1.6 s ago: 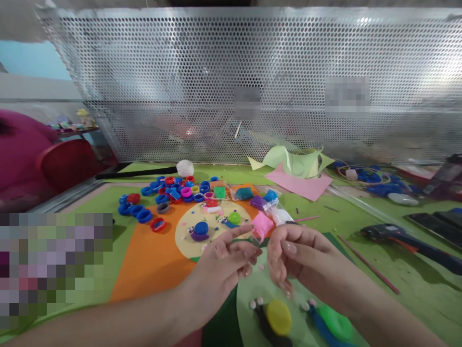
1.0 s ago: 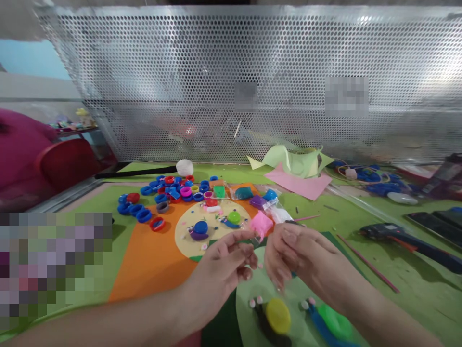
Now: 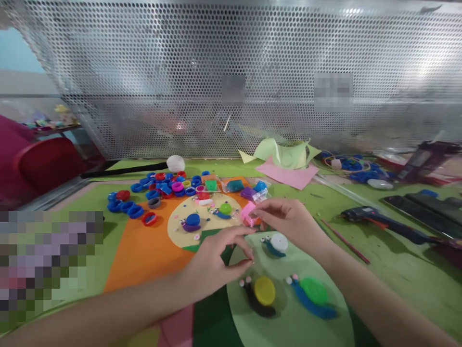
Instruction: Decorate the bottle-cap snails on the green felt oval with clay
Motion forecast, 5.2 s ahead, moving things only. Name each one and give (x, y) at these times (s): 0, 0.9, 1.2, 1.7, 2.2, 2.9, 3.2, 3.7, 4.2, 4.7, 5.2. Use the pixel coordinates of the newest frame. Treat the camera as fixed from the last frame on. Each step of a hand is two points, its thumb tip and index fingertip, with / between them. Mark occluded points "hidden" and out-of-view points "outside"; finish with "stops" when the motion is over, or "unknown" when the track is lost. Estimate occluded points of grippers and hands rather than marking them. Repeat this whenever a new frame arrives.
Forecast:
left hand: (253, 260)/(257, 231) (296, 272)/(308, 244) (294, 271)/(309, 243) (297, 267)/(304, 253) (280, 264)/(300, 240) (274, 261)/(312, 242) (270, 258)/(313, 243) (288, 262)/(318, 246) (290, 275)/(314, 243) (281, 263)/(316, 248) (297, 279)/(319, 240)
right hand: (254, 212)/(254, 218) (290, 219)/(286, 222) (289, 221)/(287, 224) (291, 221)/(289, 225) (294, 220)/(291, 224) (294, 221)/(292, 224) (293, 220)/(290, 224) (296, 220)/(292, 223) stops

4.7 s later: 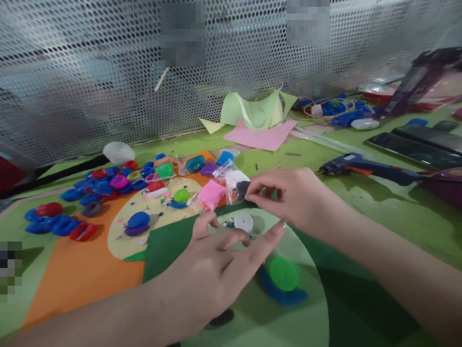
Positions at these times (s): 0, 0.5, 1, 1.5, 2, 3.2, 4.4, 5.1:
left hand: (237, 258)/(276, 232) (254, 276)/(273, 226) (259, 274)/(274, 227) (241, 249)/(248, 209) (232, 230)/(232, 192) (252, 254)/(269, 197) (237, 259)/(270, 205) (238, 266)/(272, 209)
right hand: (255, 196)/(250, 201) (255, 194)/(250, 198) (256, 195)/(251, 200) (252, 210)/(248, 212) (245, 236)/(233, 249) (265, 186)/(257, 193) (265, 192)/(261, 201) (265, 193)/(273, 206)

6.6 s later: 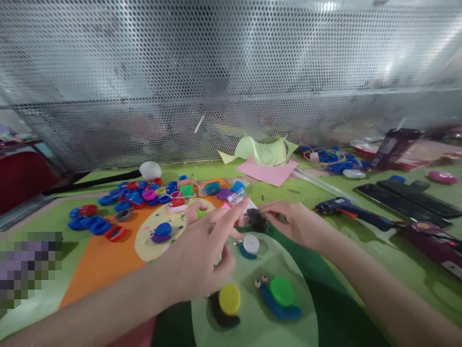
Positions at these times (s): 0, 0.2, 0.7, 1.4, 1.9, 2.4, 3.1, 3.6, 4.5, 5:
small bag of black clay: (255, 218) (255, 218) (255, 218) (255, 218) (255, 218) (256, 219) (197, 245) (206, 259) (209, 253) (216, 248)
left hand: (223, 247)/(250, 202) (204, 259)/(231, 217) (169, 298)/(200, 262) (179, 292)/(204, 266) (183, 289)/(206, 260) (185, 285)/(204, 266) (167, 267)/(170, 256) (178, 266)/(181, 257) (181, 278)/(164, 221) (194, 284)/(160, 222)
right hand: (268, 217)/(260, 218) (265, 219)/(254, 216) (255, 268)/(225, 264) (253, 276)/(221, 273) (254, 227)/(250, 208) (256, 223)/(253, 208) (214, 246)/(194, 236) (225, 258)/(204, 247) (225, 254)/(210, 239) (226, 250)/(218, 235)

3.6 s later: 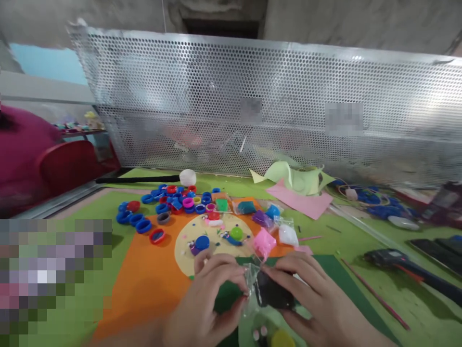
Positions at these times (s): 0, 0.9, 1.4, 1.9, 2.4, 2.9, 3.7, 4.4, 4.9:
small bag of black clay: (271, 290) (278, 285) (285, 281) (282, 299) (275, 283) (249, 264) (250, 268) (259, 269) (259, 241)
small bag of pink clay: (263, 243) (263, 243) (263, 243) (263, 243) (263, 243) (263, 243) (263, 243) (278, 241) (277, 255)
left hand: (235, 289)/(246, 281) (238, 305)/(233, 238) (255, 316)/(226, 237) (256, 305)/(223, 231) (242, 284)/(235, 240) (229, 259)/(231, 252) (234, 259)/(232, 255) (239, 270)/(235, 269) (230, 269)/(238, 258)
right hand: (286, 294)/(266, 275) (288, 289)/(274, 268) (289, 284)/(282, 265) (287, 299)/(278, 280) (283, 301)/(272, 264) (295, 241)/(298, 235) (292, 239)/(295, 241) (286, 247)/(277, 228) (288, 264)/(278, 241)

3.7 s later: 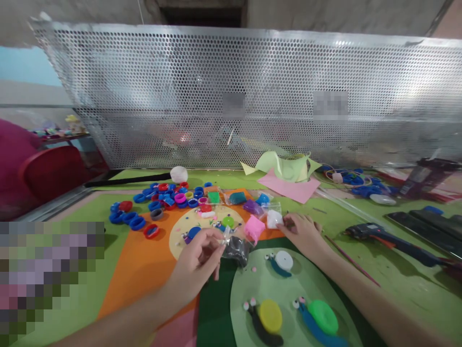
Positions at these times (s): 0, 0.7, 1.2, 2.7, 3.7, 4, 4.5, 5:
small bag of black clay: (235, 249) (239, 247) (242, 225) stops
small bag of pink clay: (254, 227) (266, 225) (262, 237) (253, 257) (256, 248) (253, 254) (251, 259) (250, 261)
left hand: (222, 244)/(221, 241) (227, 252)/(223, 253) (219, 253)/(225, 242) (223, 260)/(229, 252) (222, 257)/(228, 238) (224, 259)/(230, 247) (225, 263)/(231, 249) (233, 263)/(225, 223)
right hand: (280, 223)/(283, 225) (274, 230)/(265, 214) (272, 244)/(263, 224) (262, 264)/(255, 247) (266, 255)/(259, 240) (264, 259)/(257, 247) (264, 259)/(257, 255) (266, 260)/(254, 253)

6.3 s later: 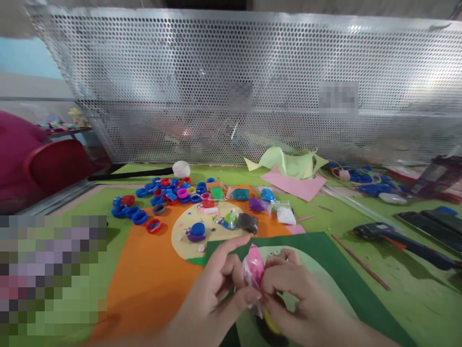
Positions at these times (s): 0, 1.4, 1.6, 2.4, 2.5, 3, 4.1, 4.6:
small bag of pink clay: (253, 271) (256, 285) (259, 284) (256, 262) (255, 263) (256, 264) (303, 221) (303, 221)
right hand: (267, 291)/(281, 312) (256, 313)/(248, 256) (257, 298)/(252, 254) (260, 272)/(260, 246) (261, 271)/(259, 247) (267, 266)/(260, 250) (313, 209)/(304, 197) unknown

